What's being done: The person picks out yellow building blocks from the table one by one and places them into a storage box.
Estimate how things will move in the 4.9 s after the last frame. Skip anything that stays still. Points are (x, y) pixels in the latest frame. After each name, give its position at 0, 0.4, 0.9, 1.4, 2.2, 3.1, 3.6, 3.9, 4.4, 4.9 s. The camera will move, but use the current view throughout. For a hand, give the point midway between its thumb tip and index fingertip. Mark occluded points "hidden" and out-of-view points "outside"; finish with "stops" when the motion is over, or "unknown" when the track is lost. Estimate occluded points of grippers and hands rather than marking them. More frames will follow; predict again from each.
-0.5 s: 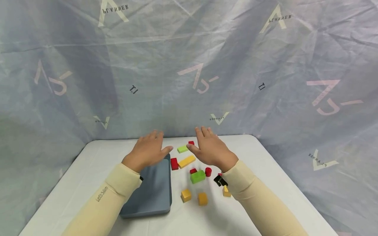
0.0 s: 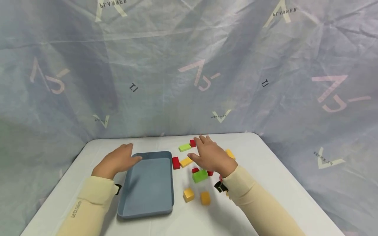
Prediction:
yellow cube block: (188, 195) (188, 195) (188, 195) (188, 195) (188, 195) (188, 195) (187, 193) (186, 191) (183, 187) (182, 182)
left hand: (137, 151) (129, 161) (131, 169) (129, 169) (128, 171) (128, 169) (131, 167) (132, 167) (130, 174) (131, 174)
right hand: (192, 147) (188, 155) (186, 165) (185, 176) (186, 191) (186, 198) (185, 197) (184, 193) (181, 190) (181, 184)

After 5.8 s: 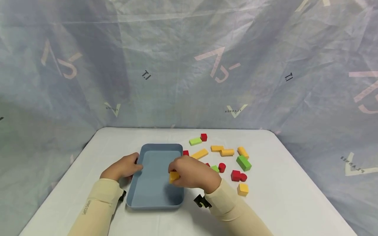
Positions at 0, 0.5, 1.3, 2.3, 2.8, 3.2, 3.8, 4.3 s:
yellow cube block: (174, 176) (171, 178) (169, 182) (169, 188) stops
right hand: (174, 180) (170, 181) (168, 185) (169, 190) (167, 191) (169, 183) (194, 161) (196, 159)

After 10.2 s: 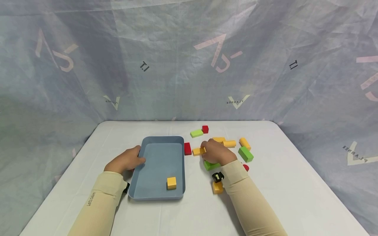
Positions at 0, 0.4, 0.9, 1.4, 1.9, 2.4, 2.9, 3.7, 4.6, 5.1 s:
long flat yellow block: (202, 151) (202, 151) (202, 151) (202, 152) (202, 152) (202, 152) (201, 152) (200, 148) (197, 146) (194, 146)

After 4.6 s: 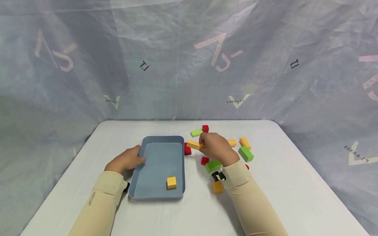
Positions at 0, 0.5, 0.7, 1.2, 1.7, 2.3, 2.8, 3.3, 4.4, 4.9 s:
long flat yellow block: (197, 146) (194, 146) (193, 146) (191, 147) (189, 148) (186, 149) (184, 150) (181, 152) (177, 155) (175, 157)
right hand: (200, 148) (197, 149) (197, 150) (195, 151) (192, 151) (189, 152) (187, 153) (185, 155) (182, 157) (180, 158)

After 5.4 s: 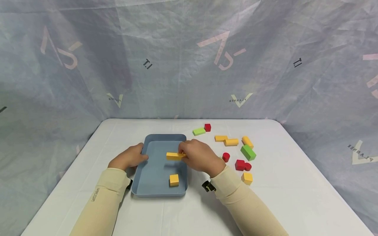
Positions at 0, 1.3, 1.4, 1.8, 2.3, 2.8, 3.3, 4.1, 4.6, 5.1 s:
long flat yellow block: (177, 157) (173, 160) (173, 160) (173, 161) (172, 163) (172, 165) (171, 166) stops
right hand: (181, 158) (177, 161) (177, 161) (177, 162) (176, 163) (176, 165) (175, 166) (175, 167) (176, 165) (186, 154)

